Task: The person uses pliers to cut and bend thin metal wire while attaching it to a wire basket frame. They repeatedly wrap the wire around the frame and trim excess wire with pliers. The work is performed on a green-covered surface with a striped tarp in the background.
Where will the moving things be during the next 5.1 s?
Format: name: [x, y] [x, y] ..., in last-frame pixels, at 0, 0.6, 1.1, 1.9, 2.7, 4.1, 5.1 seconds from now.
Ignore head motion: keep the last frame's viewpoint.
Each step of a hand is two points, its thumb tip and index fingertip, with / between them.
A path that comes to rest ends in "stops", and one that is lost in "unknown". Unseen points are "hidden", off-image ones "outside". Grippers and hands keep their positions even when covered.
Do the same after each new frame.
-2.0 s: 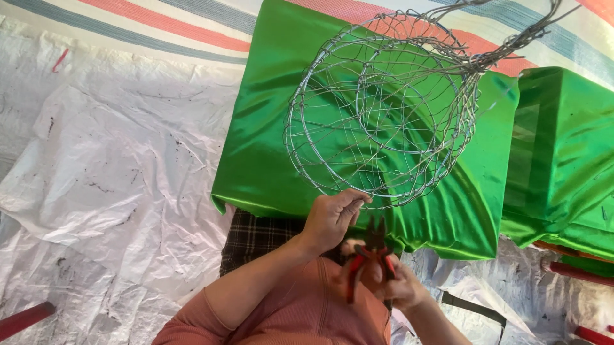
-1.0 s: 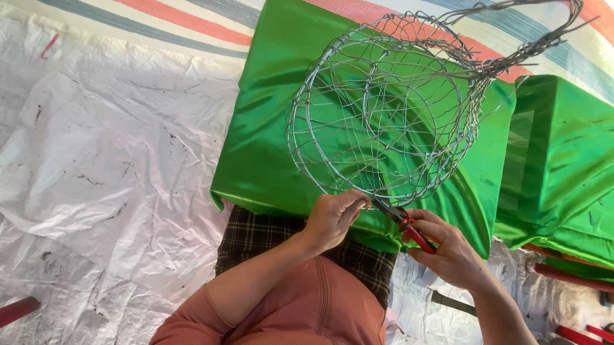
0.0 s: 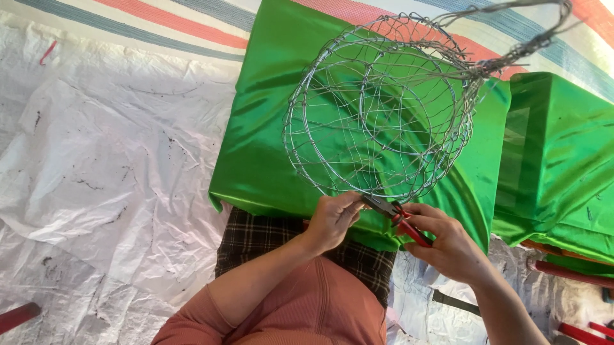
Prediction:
red and black pliers: [398, 216] [402, 217] [432, 225] [411, 203] [410, 206] [403, 221] [374, 199]
wire basket frame: [382, 113] [382, 114] [380, 112] [377, 112] [382, 113] [380, 106] [380, 96]
left hand: [361, 206]/[372, 202] [368, 212]/[370, 207] [360, 201]/[371, 191] [359, 202]/[371, 205] [365, 206]/[362, 169] [361, 195]/[349, 161] [355, 196]/[361, 166]
right hand: [407, 248]/[395, 227] [416, 244]/[407, 232] [441, 252]/[440, 231] [432, 226]/[422, 209] [434, 225]/[429, 218] [402, 260]/[392, 229] [360, 238]/[358, 229]

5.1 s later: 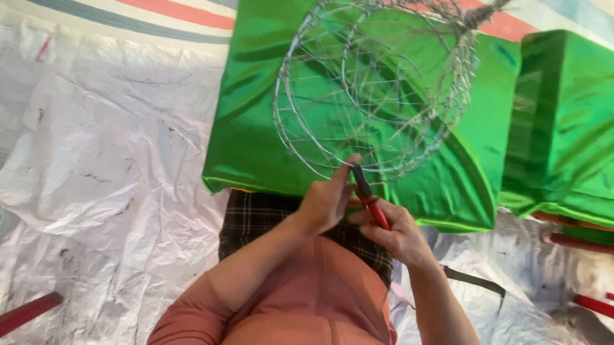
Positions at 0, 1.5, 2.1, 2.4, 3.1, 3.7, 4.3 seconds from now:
red and black pliers: [368, 196] [450, 201] stops
wire basket frame: [373, 84] [375, 99] [380, 107] [382, 103] [375, 99] [379, 99] [383, 99]
left hand: [351, 192]/[355, 160] [386, 158]/[383, 151] [371, 119]/[377, 109] [371, 116]/[386, 115] [378, 139]/[373, 127] [377, 136]/[373, 125] [379, 152]/[382, 132]
right hand: [357, 236]/[354, 227] [460, 90]/[473, 92] [453, 99]/[451, 114] [421, 108]/[422, 122] [403, 108]/[416, 72] [396, 120]/[413, 85] [387, 123]/[391, 114]

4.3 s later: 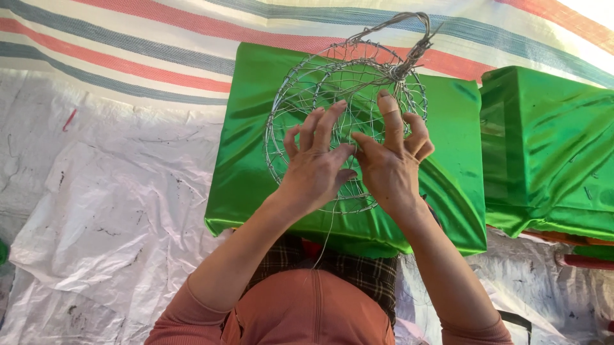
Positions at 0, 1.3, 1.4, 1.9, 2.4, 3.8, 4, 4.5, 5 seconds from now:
left hand: [351, 170]/[350, 153] [354, 165]/[363, 138] [355, 165]/[362, 138] [357, 172]/[358, 144] [356, 163]/[359, 147] [358, 166]/[360, 141] [358, 167]/[359, 142] [358, 160]/[358, 151] [355, 155]/[355, 146]
right hand: [354, 146]/[354, 138] [332, 199]/[354, 157] [330, 194]/[358, 154] [347, 208]/[361, 168] [335, 178]/[360, 138] [374, 190]/[362, 185] [357, 179]/[350, 178] [349, 198]/[352, 197] [345, 196]/[350, 194]

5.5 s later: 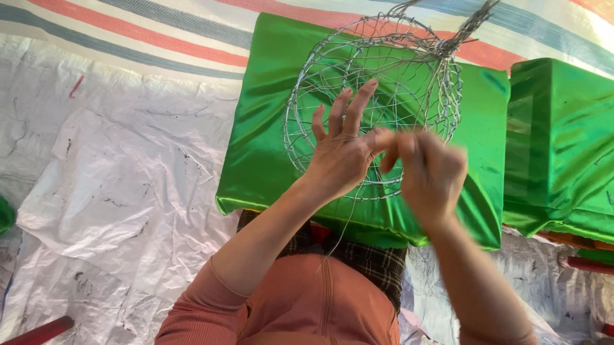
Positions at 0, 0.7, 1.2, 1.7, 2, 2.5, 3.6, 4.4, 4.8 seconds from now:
red and black pliers: [442, 205] [442, 205] [442, 205] [442, 205] [442, 205] [442, 205] [442, 205] [475, 205] [397, 204]
wire basket frame: [372, 107] [369, 108] [371, 108] [371, 107] [372, 109] [375, 111] [385, 105] [378, 107] [378, 108]
left hand: [382, 145]/[385, 134] [378, 149]/[366, 116] [368, 140]/[366, 125] [372, 139]/[371, 116] [375, 133]/[379, 99] [394, 134]/[396, 116] [390, 133]/[397, 121] [387, 139]/[383, 136] [389, 137]/[390, 130]
right hand: [393, 134]/[379, 149] [370, 154]/[385, 134] [377, 160]/[377, 133] [364, 136]/[384, 139] [392, 158]/[398, 145] [376, 140]/[382, 143] [440, 195]/[451, 196] [445, 241]/[437, 238] [381, 269]/[362, 223]

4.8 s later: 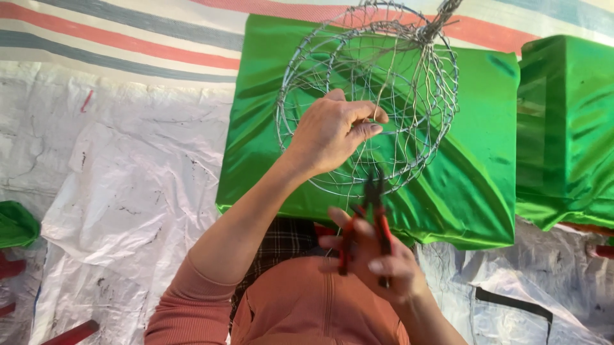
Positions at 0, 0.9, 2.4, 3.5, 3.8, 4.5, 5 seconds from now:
red and black pliers: [371, 205] [346, 155] [434, 164] [407, 140] [409, 141] [478, 183] [449, 167]
left hand: [380, 130]/[382, 122] [378, 129]/[377, 126] [374, 124]/[386, 104] [373, 129]/[375, 124] [374, 124]/[368, 124] [372, 189]/[394, 199] [323, 178]/[345, 150]
right hand: [374, 267]/[353, 221] [363, 241]/[345, 193] [448, 170]/[459, 172] [432, 126]/[444, 129] [427, 128]/[446, 129] [479, 199]/[496, 173] [448, 185]/[468, 167]

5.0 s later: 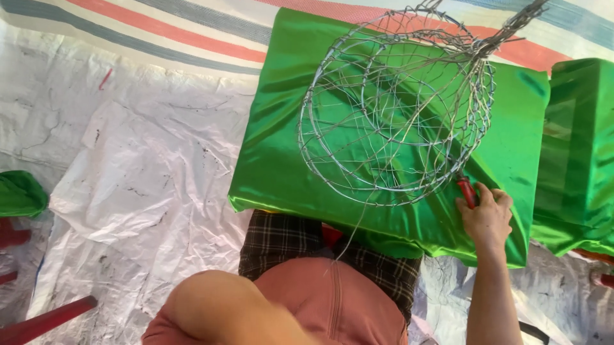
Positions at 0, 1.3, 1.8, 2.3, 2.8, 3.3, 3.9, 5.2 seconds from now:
red and black pliers: [463, 182] [468, 193] [468, 193] [468, 193] [456, 181] [479, 195] [460, 212] [413, 154]
wire basket frame: [395, 107] [379, 109] [384, 106] [407, 105] [405, 106] [394, 107] [389, 116] [402, 117]
left hand: [343, 184]/[367, 159] [365, 130]/[360, 100] [383, 161]/[365, 109] [375, 140]/[369, 110] [375, 138]/[372, 122] [379, 146]/[378, 122] [382, 145]/[379, 124] [387, 144]/[388, 118]
right hand: [459, 199]/[481, 183] [386, 137]/[387, 154] [406, 145]/[412, 143] [398, 140]/[400, 140] [460, 214]/[474, 212] [493, 216]/[486, 217] [469, 220]/[490, 224] [446, 158]/[452, 150]

